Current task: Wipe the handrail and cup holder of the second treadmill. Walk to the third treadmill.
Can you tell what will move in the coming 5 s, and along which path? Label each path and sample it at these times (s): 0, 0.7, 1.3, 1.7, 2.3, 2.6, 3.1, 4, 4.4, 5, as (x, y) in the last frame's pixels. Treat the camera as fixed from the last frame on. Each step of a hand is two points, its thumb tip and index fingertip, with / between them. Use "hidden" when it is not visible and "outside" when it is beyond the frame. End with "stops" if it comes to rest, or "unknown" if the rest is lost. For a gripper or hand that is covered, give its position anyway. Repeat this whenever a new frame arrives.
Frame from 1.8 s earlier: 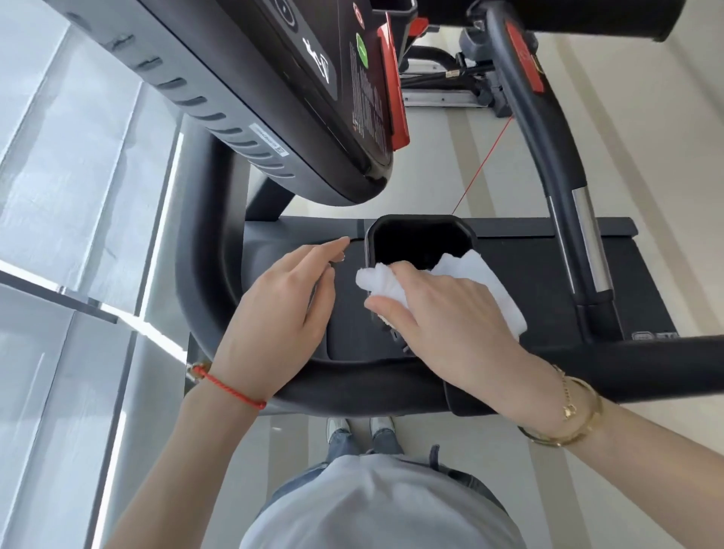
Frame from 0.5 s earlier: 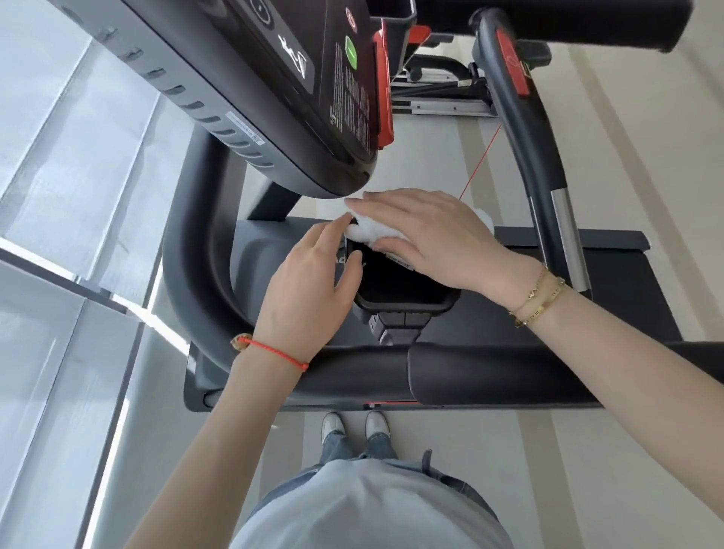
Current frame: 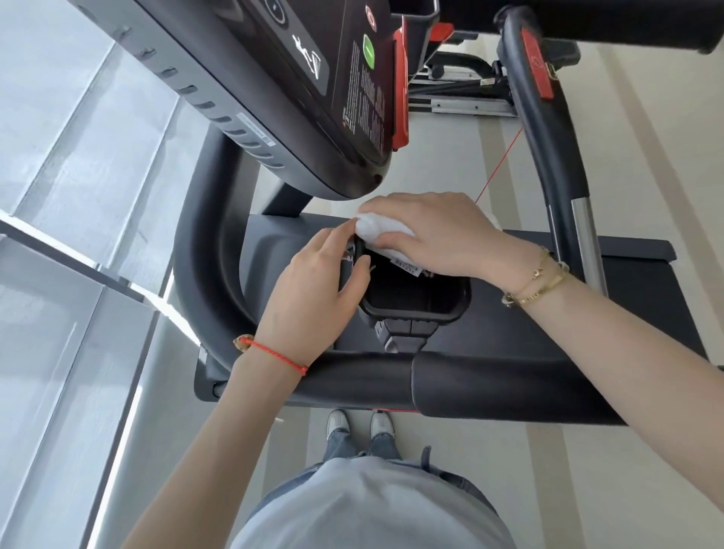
white cleaning cloth: (398, 235) (418, 243) (430, 294) (420, 305) (452, 300) (491, 369) outside outside outside hidden
left hand: (365, 257)/(362, 220) (363, 258)/(361, 218) (360, 256)/(355, 218) (347, 251)/(352, 222) (357, 299)/(356, 258) (356, 334)/(369, 291) (431, 495)/(471, 471) outside outside unknown
right hand: (370, 230)/(361, 211) (401, 233)/(396, 211) (432, 290)/(408, 254) (373, 302)/(389, 326) (419, 332)/(422, 278) (444, 386)/(464, 320) outside outside outside unknown

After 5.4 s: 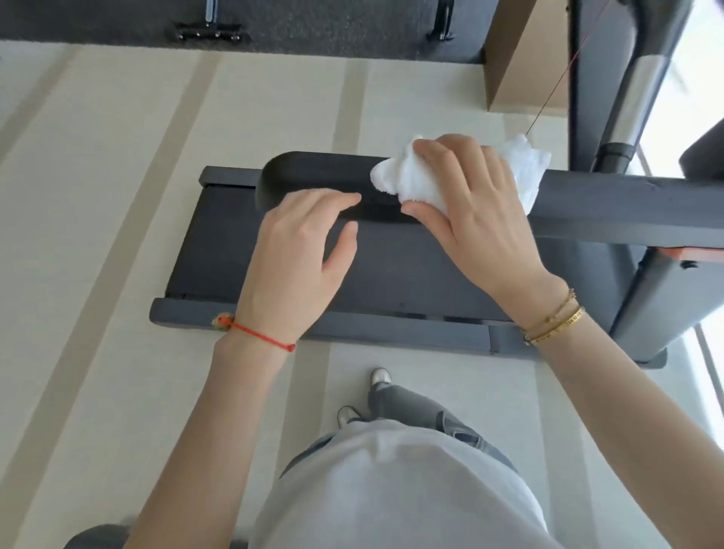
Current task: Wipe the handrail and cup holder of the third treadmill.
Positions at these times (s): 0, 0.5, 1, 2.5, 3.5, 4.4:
white cleaning cloth: (447, 178) (418, 170) (392, 164) (298, 158) (393, 165) (459, 171)
left hand: (346, 225)/(352, 199) (327, 169)/(332, 151) (302, 157)/(308, 152) (268, 190)/(261, 151) (307, 165)/(316, 155) (323, 151)/(335, 162)
right hand: (410, 193)/(427, 149) (393, 151)/(380, 150) (366, 139)/(375, 167) (254, 162)/(261, 158) (372, 130)/(381, 159) (441, 136)/(438, 168)

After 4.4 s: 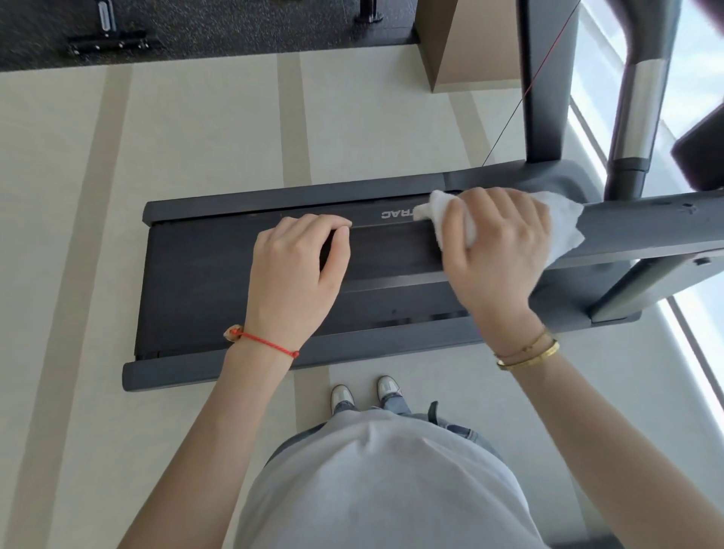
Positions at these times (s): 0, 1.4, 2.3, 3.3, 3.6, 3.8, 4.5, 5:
white cleaning cloth: (498, 226) (571, 221) outside outside outside outside (682, 208) (699, 210)
left hand: (338, 226)/(346, 229) (475, 211)/(476, 212) (614, 190)/(603, 206) (609, 190)/(600, 205) (608, 191)/(599, 205) (604, 189)/(594, 203) (583, 189)/(567, 214) (590, 189)/(571, 209)
right hand: (474, 193)/(468, 221) (546, 204)/(535, 200) outside outside (708, 208)/(690, 192) (692, 227)/(684, 192) (640, 215)/(628, 196) (666, 203)/(649, 197)

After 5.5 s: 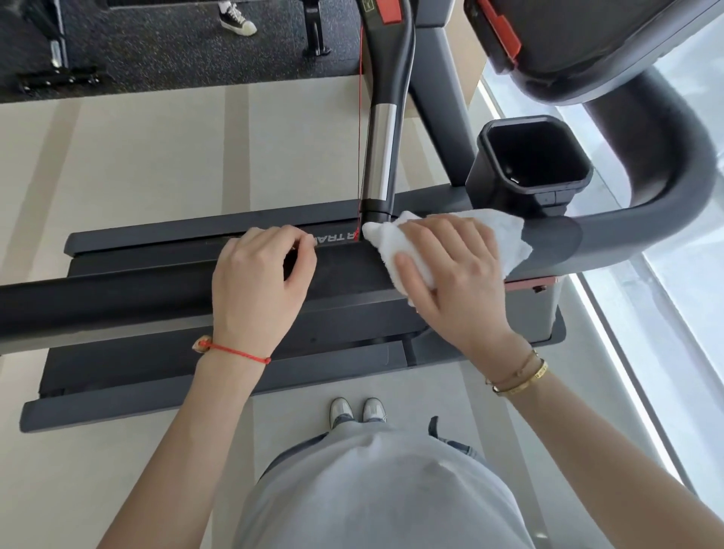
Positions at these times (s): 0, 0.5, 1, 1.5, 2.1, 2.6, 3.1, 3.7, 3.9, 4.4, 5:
white cleaning cloth: (447, 247) (375, 240) (378, 247) (412, 250) (576, 227) (572, 179) (567, 149) (540, 142) (515, 150) (518, 150) (519, 154)
left hand: (301, 236)/(305, 250) (282, 250)/(277, 256) (276, 249)/(276, 253) (314, 242)/(320, 243) (476, 190)/(472, 184) (497, 146)/(473, 131) (496, 152)/(474, 138) (493, 154)/(482, 145) (494, 156)/(479, 168) (496, 152)/(485, 153) (497, 152)/(483, 150)
right hand: (406, 245)/(408, 231) (326, 231)/(345, 243) (335, 236)/(343, 238) (367, 268)/(374, 233) (550, 240)/(548, 218) (575, 139)/(564, 152) (563, 142)/(535, 114) (544, 150)/(520, 109) (507, 144)/(477, 111) (504, 138)/(486, 117) (508, 139)/(488, 114)

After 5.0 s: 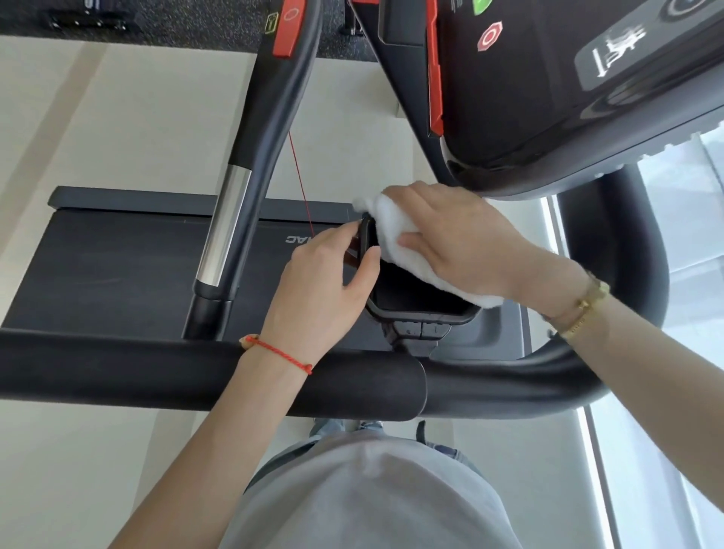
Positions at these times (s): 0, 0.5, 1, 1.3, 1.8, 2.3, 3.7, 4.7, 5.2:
white cleaning cloth: (416, 247) (460, 268) (463, 283) (456, 256) (452, 282) (450, 298) (439, 304) (449, 249) (437, 239)
left hand: (375, 246)/(372, 234) (373, 245)/(377, 227) (372, 245)/(377, 231) (370, 246)/(374, 241) (369, 242)/(374, 233) (363, 239)/(374, 232) (356, 235)/(367, 258) (364, 239)/(375, 234) (365, 241)/(375, 223)
right hand: (402, 227)/(389, 189) (449, 264)/(469, 200) (441, 272)/(454, 259) (448, 241)/(449, 205) (437, 312)/(408, 269) (461, 284)/(420, 283) (428, 328)/(417, 290) (432, 248)/(415, 217) (441, 258)/(462, 208)

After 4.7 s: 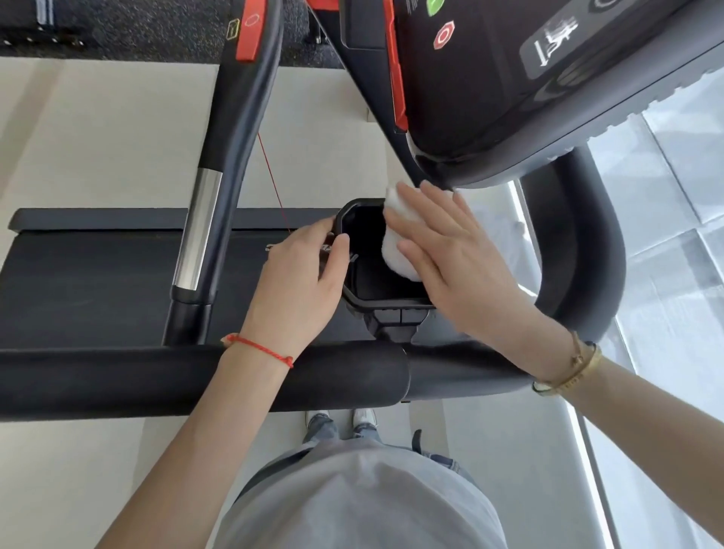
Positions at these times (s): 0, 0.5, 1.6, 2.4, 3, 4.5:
white cleaning cloth: (424, 235) (411, 227) (371, 221) (400, 223) (433, 249) (419, 231)
left hand: (341, 231)/(351, 227) (342, 234)/(351, 216) (340, 239)/(337, 258) (340, 236)/(350, 229) stops
right hand: (407, 235)/(389, 208) (416, 245)/(434, 196) (350, 227)/(354, 185) (397, 235)/(412, 172) (421, 254)/(462, 261) (411, 247)/(437, 197)

